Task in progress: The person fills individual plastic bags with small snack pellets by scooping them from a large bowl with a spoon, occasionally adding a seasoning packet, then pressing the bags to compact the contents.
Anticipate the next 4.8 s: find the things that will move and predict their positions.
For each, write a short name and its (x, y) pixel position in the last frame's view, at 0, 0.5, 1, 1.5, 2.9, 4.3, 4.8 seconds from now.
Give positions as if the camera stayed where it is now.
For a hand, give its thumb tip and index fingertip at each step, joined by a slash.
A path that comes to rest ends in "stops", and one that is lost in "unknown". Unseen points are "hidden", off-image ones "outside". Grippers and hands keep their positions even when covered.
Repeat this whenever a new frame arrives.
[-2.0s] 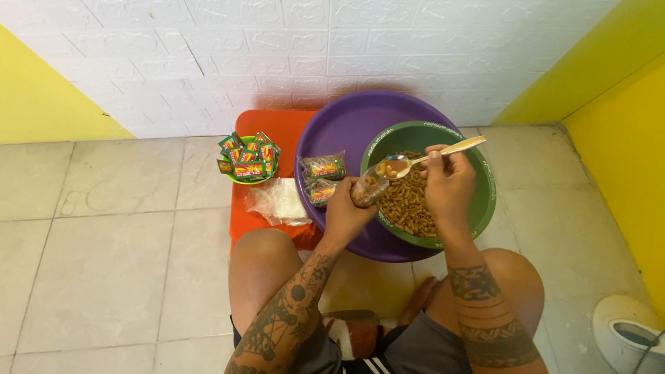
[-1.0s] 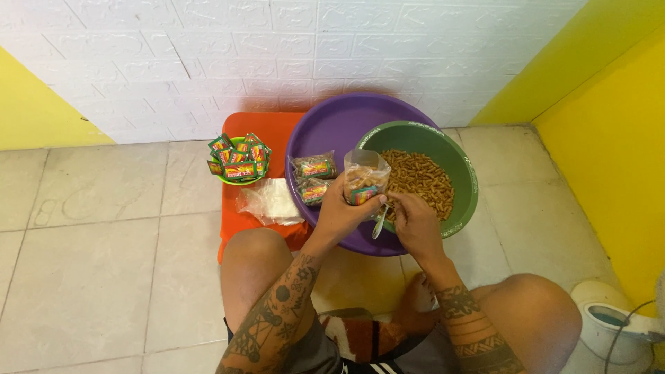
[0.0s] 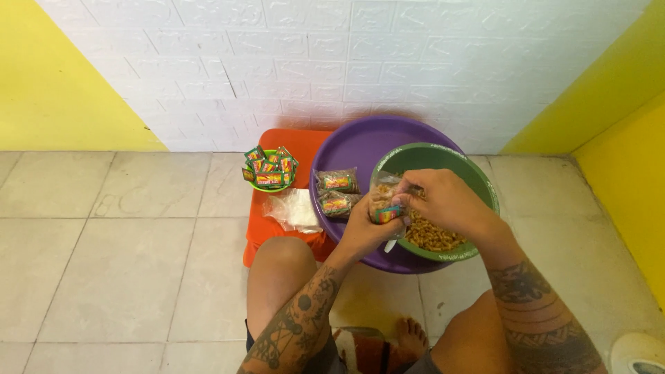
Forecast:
filled snack bag with colorful label: (386, 202) (399, 185) (399, 196) (368, 204) (359, 223) (355, 228) (342, 232)
left hand: (410, 225)/(402, 203) (401, 193)/(386, 181) (387, 170)/(393, 167) (364, 192)/(365, 191) (353, 222)/(354, 219) (342, 223)/(344, 222) (329, 235)/(330, 236)
right hand: (400, 196)/(408, 199) (397, 180)/(399, 181) (394, 175)/(394, 174) (376, 195)/(371, 192) (369, 214)/(368, 216) (362, 207)/(360, 201) (352, 248)/(352, 231)

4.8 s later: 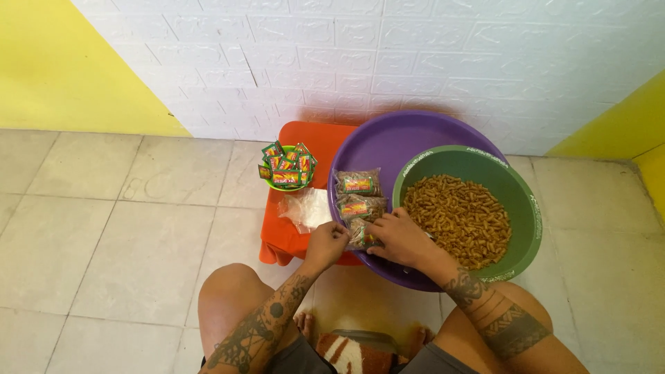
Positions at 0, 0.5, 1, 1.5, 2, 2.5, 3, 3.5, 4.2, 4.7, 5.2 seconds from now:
filled snack bag with colorful label: (359, 235) (361, 238) (369, 237) (368, 233) (369, 234) (391, 243) stops
clear plastic bag: hidden hidden hidden hidden (306, 208) (328, 193) (381, 208) (388, 183) (404, 201) (400, 206) (391, 199)
left hand: (347, 235)/(347, 236) (348, 240)/(347, 240) (329, 229)/(330, 222) (314, 212)/(306, 201) (297, 215)/(292, 206) (307, 199)/(304, 187) (356, 211)/(350, 197) (357, 186)/(349, 180) (407, 213)/(395, 201) (385, 210)/(394, 218) (385, 216)/(396, 204)
right hand: (370, 251)/(370, 234) (375, 245)/(373, 234) (372, 226)/(373, 225) (381, 213)/(376, 210) (382, 216)/(377, 214) (383, 213)/(378, 204) (383, 212)/(423, 170) (438, 191)/(455, 169) (404, 212)/(405, 207) (415, 210)/(422, 210) (413, 215)/(398, 205)

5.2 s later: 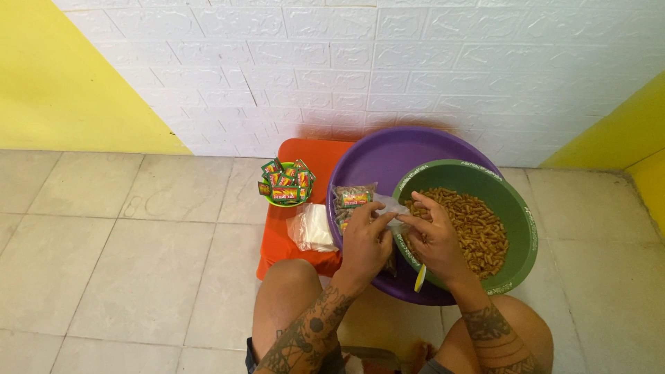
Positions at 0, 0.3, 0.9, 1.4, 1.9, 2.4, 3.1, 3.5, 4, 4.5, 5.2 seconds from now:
metal spoon: (422, 273) (422, 273) (412, 263) (421, 265) (472, 213) (449, 212) (475, 205) (459, 209) (471, 209) (445, 213) (406, 220)
clear plastic bag: (390, 210) (393, 213) (379, 209) (381, 212) (383, 212) (347, 196) (388, 210) (396, 214) (401, 218) (403, 219) (388, 221)
left hand: (384, 227)/(394, 215) (381, 227)/(392, 208) (363, 219)/(373, 199) (365, 218)/(373, 201) (363, 221)/(373, 200) (340, 208)/(342, 185) (372, 216)/(377, 195) (393, 222)/(401, 202) (399, 229)/(406, 207) (401, 231)/(406, 206) (380, 233)/(395, 210)
right hand: (411, 226)/(397, 216) (406, 225)/(398, 213) (415, 269)/(415, 248) (426, 261)/(417, 253) (475, 206)/(469, 209) (451, 205)/(451, 203) (462, 208)/(455, 210) (462, 203)/(453, 206) (488, 201)/(471, 204) (455, 204)/(441, 211) (392, 227)/(389, 227)

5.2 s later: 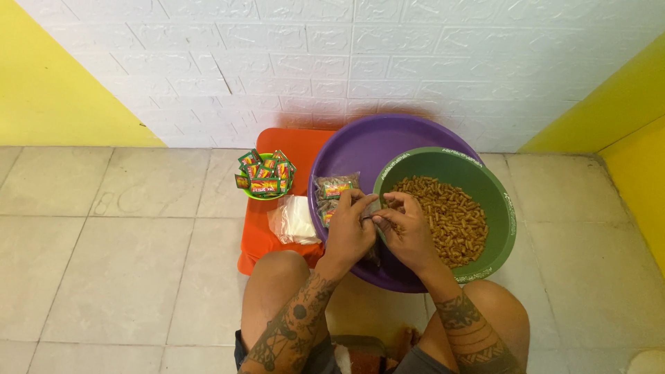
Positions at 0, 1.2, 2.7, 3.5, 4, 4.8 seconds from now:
metal spoon: (389, 208) (471, 187) (468, 197) (438, 198) (434, 204) (438, 199)
clear plastic bag: (372, 209) (388, 196) (396, 206) (402, 208) (403, 208) (376, 182)
left hand: (364, 222)/(378, 198) (381, 219)/(376, 198) (387, 225)/(378, 211) (406, 234)/(384, 188) (398, 224)/(395, 195) (378, 197)/(375, 196)
right hand: (376, 215)/(372, 215) (488, 183)/(478, 177) (481, 190)/(469, 193) (435, 193)/(427, 188) (431, 204)/(425, 195) (445, 194)/(442, 195)

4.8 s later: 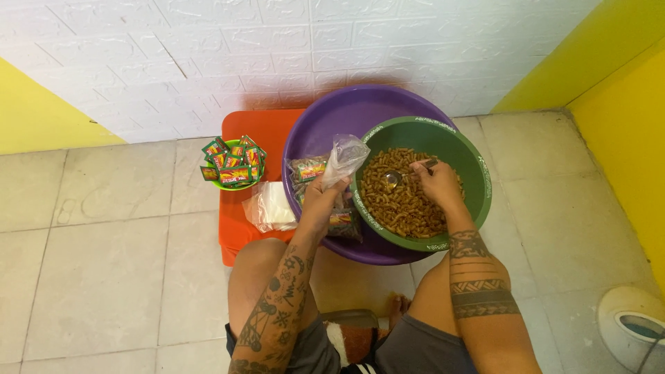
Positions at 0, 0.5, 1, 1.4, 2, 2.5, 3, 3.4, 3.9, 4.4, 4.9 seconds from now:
metal spoon: (412, 171) (434, 165) (432, 169) (393, 177) (397, 184) (405, 182) (407, 176) (434, 174) (401, 184) (441, 170) (434, 172)
clear plastic bag: (344, 162) (362, 177) (367, 186) (367, 177) (369, 187) (370, 184) (370, 186) (364, 192) (332, 166) (348, 173) (361, 184)
left hand: (348, 178)/(345, 177) (352, 196)/(350, 185) (357, 202)/(353, 190) (364, 205)/(366, 187) (363, 203)/(363, 167) (370, 201)/(365, 176) (374, 200)/(359, 181) (369, 195)/(355, 181) (357, 191)/(341, 172) (348, 194)/(342, 178) (356, 205)/(348, 190)
right hand: (417, 165)/(415, 167) (451, 156)/(438, 161) (453, 157)/(438, 166) (389, 170)/(378, 169) (395, 182)/(383, 179) (405, 179)/(392, 173) (412, 169)/(395, 170) (458, 156)/(440, 163) (406, 175)/(403, 181) (457, 162)/(443, 166) (454, 160)/(437, 167)

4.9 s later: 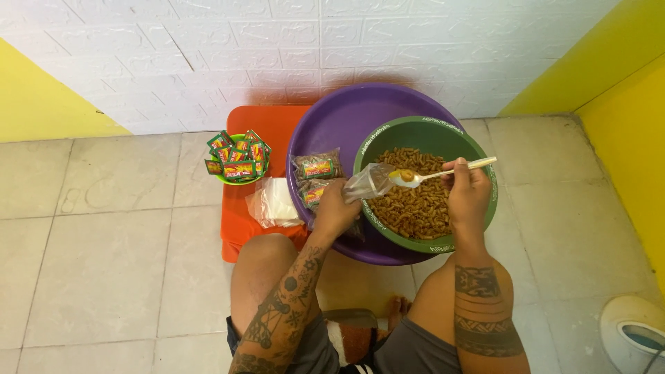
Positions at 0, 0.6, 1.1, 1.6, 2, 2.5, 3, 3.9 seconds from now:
metal spoon: (442, 173) (403, 178) (433, 163) (412, 177) (441, 171) (431, 174) (399, 181) (403, 189)
clear plastic bag: (367, 183) (373, 183) (369, 177) (336, 159) (362, 178) (372, 188) (363, 173) (373, 190)
left hand: (361, 204)/(353, 188) (364, 202)/(363, 187) (359, 196)/(356, 182) (354, 182)/(346, 169) (351, 199)/(345, 182) (359, 203)/(354, 188) (368, 196)/(361, 177) (372, 199)/(375, 182)
right hand: (462, 162)/(445, 168) (406, 176)/(394, 172) (449, 155)/(435, 157) (417, 170)/(412, 176) (458, 162)/(443, 165) (449, 164)/(431, 172) (395, 177)/(382, 173) (394, 187)/(383, 185)

